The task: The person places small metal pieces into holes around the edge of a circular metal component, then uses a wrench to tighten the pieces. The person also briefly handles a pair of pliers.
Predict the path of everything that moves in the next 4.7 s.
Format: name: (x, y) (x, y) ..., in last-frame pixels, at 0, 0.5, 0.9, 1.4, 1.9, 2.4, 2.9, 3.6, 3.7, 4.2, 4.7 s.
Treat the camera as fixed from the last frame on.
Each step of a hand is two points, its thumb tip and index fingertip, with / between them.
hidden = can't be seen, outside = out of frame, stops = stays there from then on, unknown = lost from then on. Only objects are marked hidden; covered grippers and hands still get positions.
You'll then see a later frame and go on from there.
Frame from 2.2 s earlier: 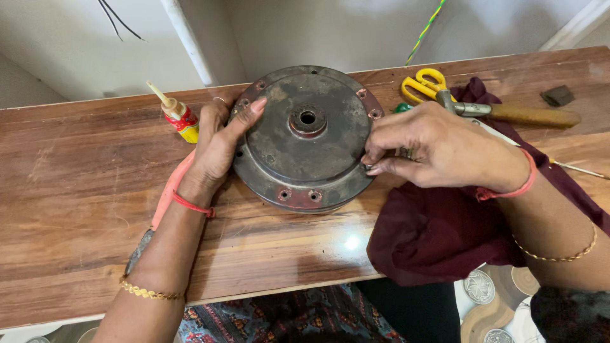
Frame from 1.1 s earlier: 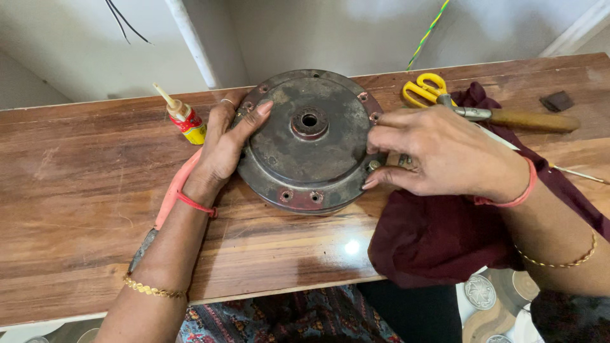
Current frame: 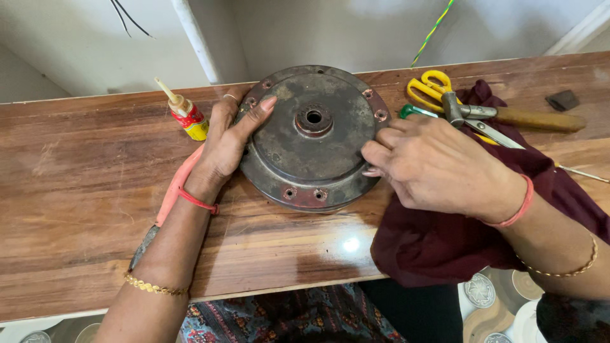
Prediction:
round dark metal motor housing: (314, 137) (313, 138) (314, 138) (313, 137) (312, 139) (307, 149) (305, 155) (309, 150) (310, 151) (304, 162) (305, 157)
left hand: (270, 103)/(265, 91) (267, 100)/(266, 86) (260, 95)/(268, 87) (257, 95)/(267, 89) (272, 109)/(258, 82) (333, 215)/(230, 148) (333, 235)/(232, 160) (356, 219)/(245, 182) (356, 222)/(249, 184) (307, 160)/(241, 114) (278, 164)/(230, 143)
right hand: (373, 172)/(384, 159) (374, 175)/(386, 159) (370, 171)/(384, 164) (369, 176)/(387, 164) (369, 157)/(392, 146) (376, 137)/(394, 121) (367, 124)/(389, 125) (365, 114)/(387, 112) (367, 110)/(389, 107) (369, 120)/(389, 112) (426, 146)/(420, 132)

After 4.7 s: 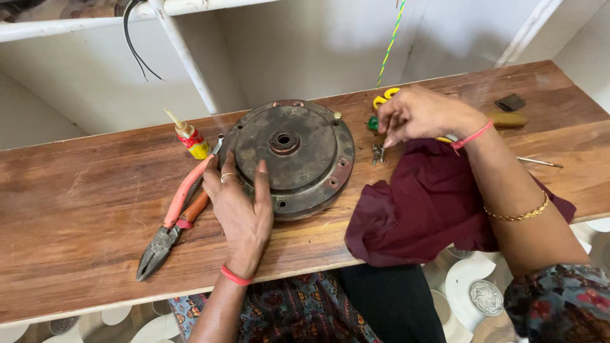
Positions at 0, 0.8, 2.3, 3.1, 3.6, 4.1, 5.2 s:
round dark metal motor housing: (286, 158) (288, 150) (277, 153) (277, 153) (280, 153) (278, 153) (285, 144)
small steel bolt: (379, 152) (375, 153) (305, 193) hidden hidden hidden hidden
left hand: (264, 164)/(226, 150) (323, 206)/(271, 158) (326, 195)/(244, 158) (306, 203)/(251, 160) (311, 207)/(262, 162) (314, 207)/(261, 160) (299, 125)/(263, 98)
right hand: (389, 146)/(383, 135) (382, 154)/(381, 148) (318, 195)/(300, 187) (296, 200)/(314, 186) (310, 196)/(316, 188) (323, 202)/(313, 191) (312, 192)/(329, 169)

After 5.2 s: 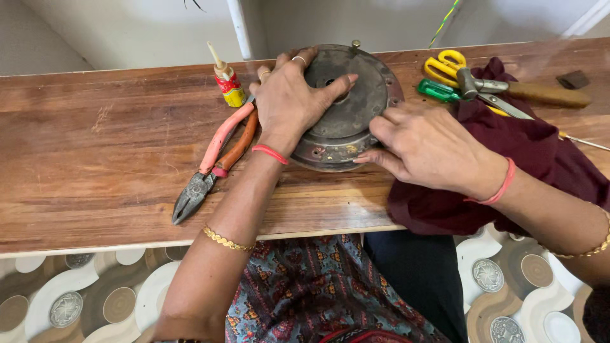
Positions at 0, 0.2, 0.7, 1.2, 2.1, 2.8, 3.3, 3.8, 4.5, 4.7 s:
small steel bolt: hidden (378, 134) (391, 114) (383, 108) (383, 102) (389, 100) hidden hidden hidden hidden
left hand: (353, 86)/(312, 53) (352, 80)/(297, 48) (348, 92)/(320, 56) (356, 87)/(322, 43) (352, 93)/(317, 45) (355, 92)/(322, 44) stops
right hand: (365, 160)/(387, 137) (377, 159)/(390, 129) (392, 135)/(392, 89) (383, 121)/(388, 102) (391, 111)/(397, 99) (393, 113)/(390, 103) (386, 115)/(399, 102) (394, 112)/(394, 102) stops

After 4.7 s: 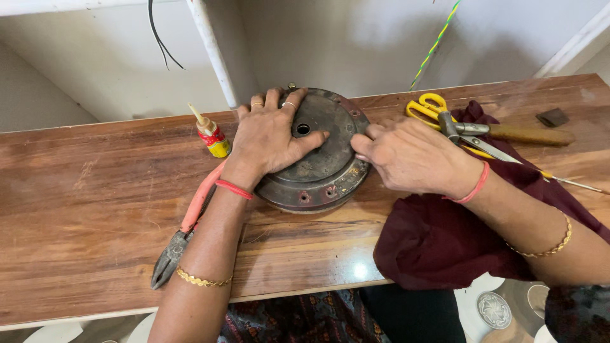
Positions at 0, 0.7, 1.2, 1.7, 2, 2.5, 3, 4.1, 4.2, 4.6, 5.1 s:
round dark metal motor housing: (303, 149) (305, 146) (302, 147) (302, 147) (301, 146) (302, 147) (301, 147) (312, 139) (313, 138) (314, 145) (319, 145)
small steel bolt: hidden hidden (409, 154) (409, 154) (404, 156) (404, 157) (368, 162) (372, 150) (370, 161) (366, 163) hidden
left hand: (324, 138)/(301, 89) (324, 141)/(301, 89) (320, 131)/(275, 94) (302, 127)/(275, 110) (301, 115)/(273, 100) (299, 117)/(274, 103) (313, 137)/(287, 102) (279, 139)/(255, 121) (281, 140)/(256, 122) (293, 87)/(290, 97) (269, 81)/(285, 83)
right hand: (373, 156)/(374, 146) (374, 157)/(378, 148) (426, 145)/(424, 129) (424, 155)/(412, 140) (420, 159)/(412, 150) (417, 159)/(412, 154) (386, 160)/(375, 152) (389, 145)/(380, 138) (385, 154)/(376, 150) (382, 165)/(367, 163) (377, 181)/(366, 170)

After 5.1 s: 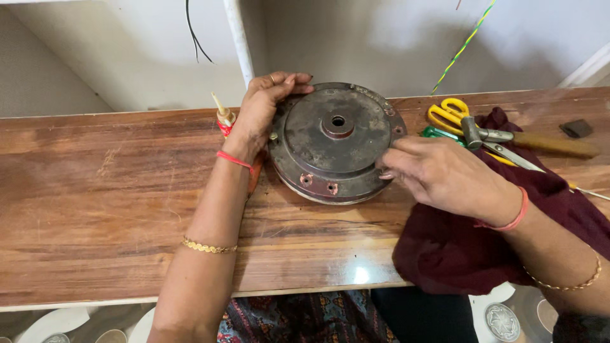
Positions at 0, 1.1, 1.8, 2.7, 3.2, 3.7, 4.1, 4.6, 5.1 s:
right hand: (397, 180)/(387, 169) (388, 174)/(402, 170) (399, 177)/(390, 172) (395, 180)/(386, 166) (383, 180)/(397, 165) (382, 180)/(398, 165) (390, 175)/(396, 166) (381, 175)/(389, 167) (457, 162)/(455, 145)

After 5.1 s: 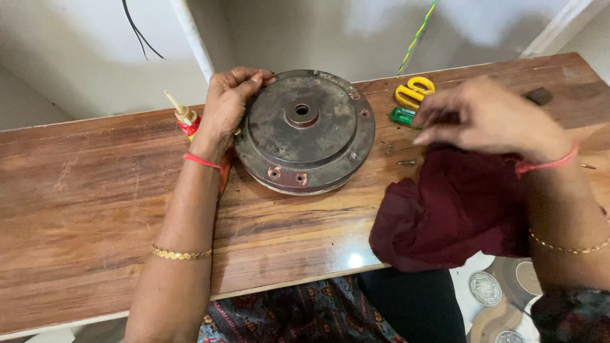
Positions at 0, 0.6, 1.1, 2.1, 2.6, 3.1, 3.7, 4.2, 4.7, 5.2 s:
round dark metal motor housing: (304, 131) (304, 131) (303, 131) (302, 133) (305, 133) (307, 133) (304, 130) (299, 137) (296, 153) (296, 153)
small dark bolt: (407, 163) (411, 129) hidden hidden hidden hidden hidden hidden hidden hidden
left hand: (259, 76)/(269, 74) (262, 75)/(270, 73) (261, 76)/(269, 73) (261, 77)/(270, 75) (253, 73)/(268, 77) (245, 65)/(258, 64) (317, 116)/(255, 91) (316, 135)/(284, 86) (302, 157)/(292, 87) (303, 150)/(266, 53)
right hand: (425, 143)/(423, 125) (417, 127)/(404, 120) (392, 153)/(398, 144) (387, 157)/(393, 148) (388, 147)/(395, 148) (384, 67)/(391, 67) (374, 93)/(382, 94) (377, 88)/(385, 85) (370, 117)/(378, 112) (371, 126)/(380, 118)

